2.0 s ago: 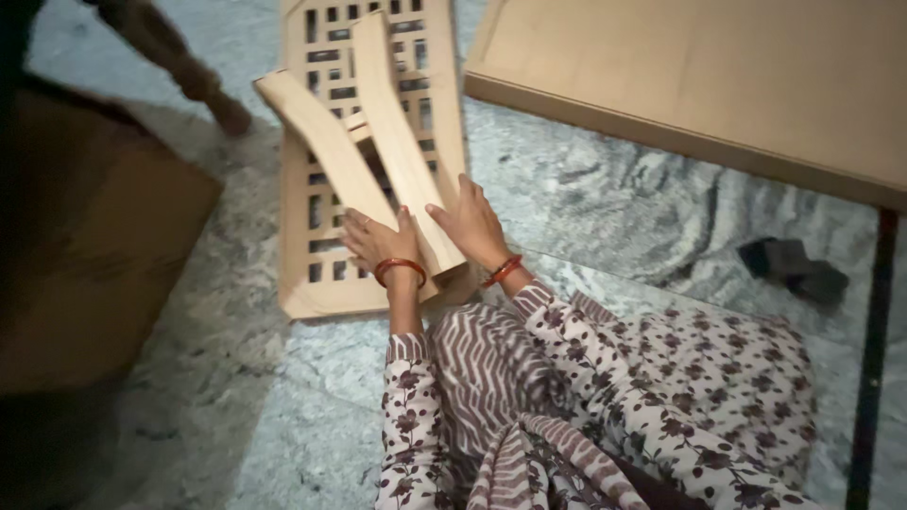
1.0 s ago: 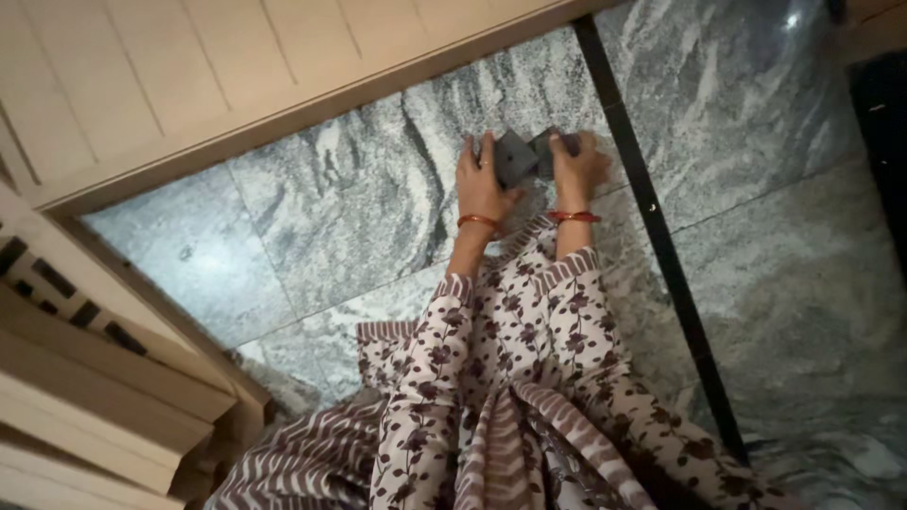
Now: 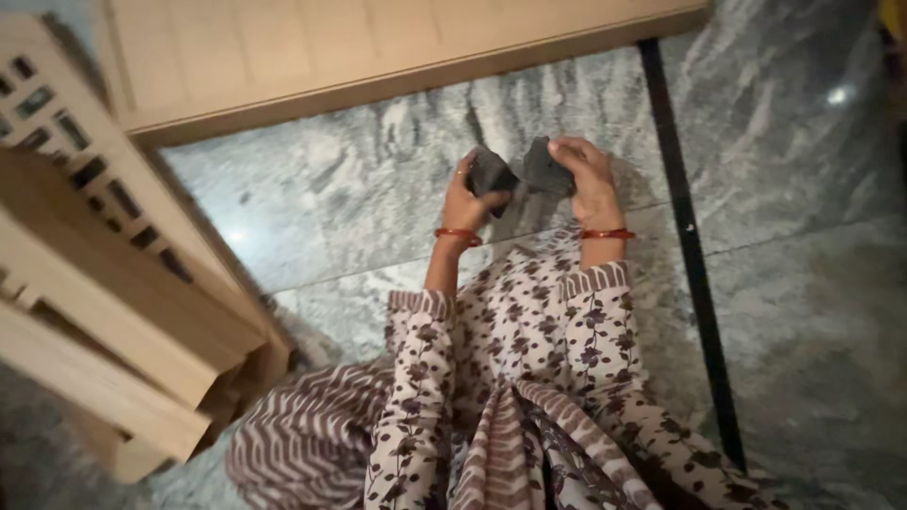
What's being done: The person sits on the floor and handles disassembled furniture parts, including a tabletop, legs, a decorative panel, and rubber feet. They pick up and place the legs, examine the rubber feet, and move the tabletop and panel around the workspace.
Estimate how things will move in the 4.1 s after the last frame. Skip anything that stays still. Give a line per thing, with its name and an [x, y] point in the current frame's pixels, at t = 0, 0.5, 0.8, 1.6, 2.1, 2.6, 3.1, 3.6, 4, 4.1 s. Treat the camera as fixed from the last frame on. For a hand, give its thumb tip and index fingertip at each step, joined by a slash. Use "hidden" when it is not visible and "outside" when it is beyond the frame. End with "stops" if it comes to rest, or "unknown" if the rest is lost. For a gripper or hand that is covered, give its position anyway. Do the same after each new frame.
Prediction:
dark grey square rubber foot: [488, 170] [292, 264] [213, 307] [96, 382] [76, 394] [32, 379] [35, 356] [18, 370] outside outside
dark grey square rubber foot: [500, 186] [255, 253] [181, 299] hidden hidden [114, 393] [114, 393] [114, 393] [97, 404] [92, 406]
dark grey square rubber foot: [547, 164] [354, 235] [251, 281] [104, 350] [100, 359] [99, 357] [40, 321] [46, 326] [34, 350] [34, 350]
dark grey square rubber foot: hidden [315, 254] [204, 314] [51, 393] [53, 397] [63, 388] stops
left hand: [503, 193]/[480, 148] [245, 310]/[245, 222] [157, 364]/[151, 282] [127, 394]/[10, 401] [113, 387]/[1, 410] [74, 374]/outside [73, 361]/outside [74, 359]/outside [108, 436]/[78, 443] [100, 434]/[76, 445]
right hand: [552, 147]/[554, 139] [377, 200]/[321, 193] [275, 239]/[217, 241] [96, 324]/[114, 315] [97, 327]/[123, 323] [108, 312]/[129, 306] [52, 278]/[79, 272] [73, 277]/[92, 270] [80, 289]/[91, 279] [80, 292]/[93, 281]

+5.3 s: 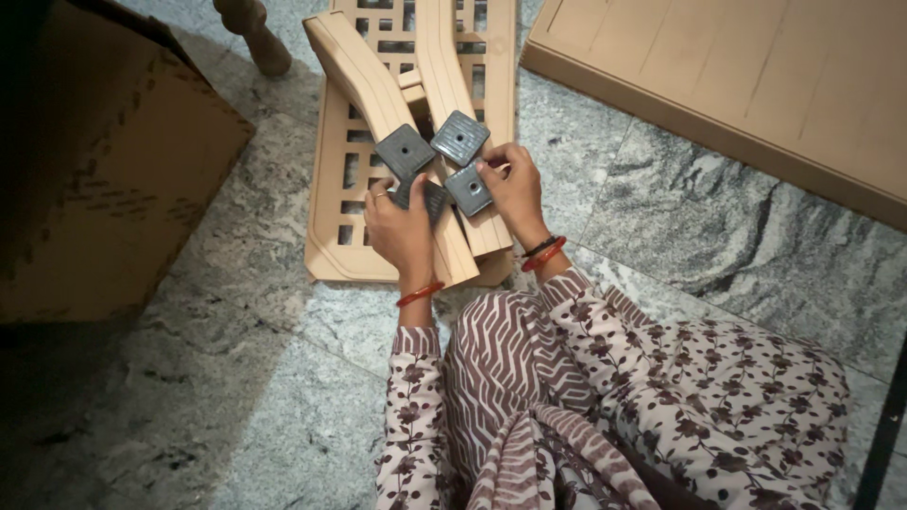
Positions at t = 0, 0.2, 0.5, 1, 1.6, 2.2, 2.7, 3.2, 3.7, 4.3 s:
dark grey square rubber foot: [422, 198] [424, 198] [407, 188] stops
large beige rectangular tabletop: [737, 85] [737, 85] [737, 85] [737, 85] outside outside outside outside outside [896, 111]
left hand: [421, 177]/[391, 182] [416, 180]/[387, 184] [389, 177]/[350, 186] [703, 192]/[702, 142] [735, 199]/[755, 160] [747, 200]/[760, 165] [754, 209]/[771, 176] [753, 245]/[772, 214] [726, 250]/[764, 218] [679, 214]/[668, 224]
right hand: [480, 166]/[488, 159] [478, 166]/[489, 154] [494, 158]/[500, 155] [717, 182]/[743, 164] [776, 211]/[807, 171] [789, 215]/[817, 179] [817, 213]/[829, 197] [815, 240]/[828, 225] [777, 230]/[784, 219] [775, 245]/[779, 223]

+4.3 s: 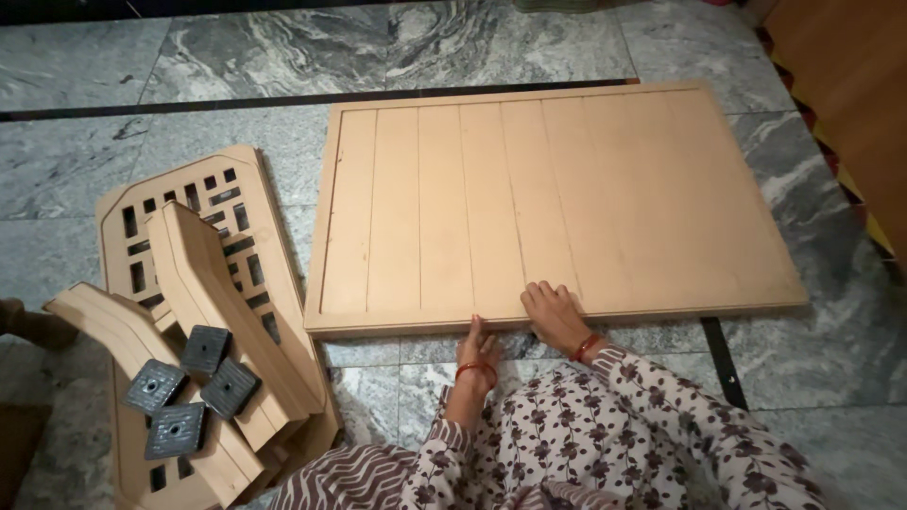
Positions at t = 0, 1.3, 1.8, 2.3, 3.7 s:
large beige rectangular tabletop: [539, 201] [548, 219] [538, 209] [538, 209] [529, 215]
left hand: [473, 317]/[480, 322] [391, 309]/[372, 289] [387, 304]/[367, 285] [395, 305]/[376, 290] [487, 349]/[497, 348]
right hand: [536, 317]/[527, 301] [394, 342]/[393, 306] [395, 283]/[394, 265] [535, 275]/[543, 255] [500, 346]/[493, 321]

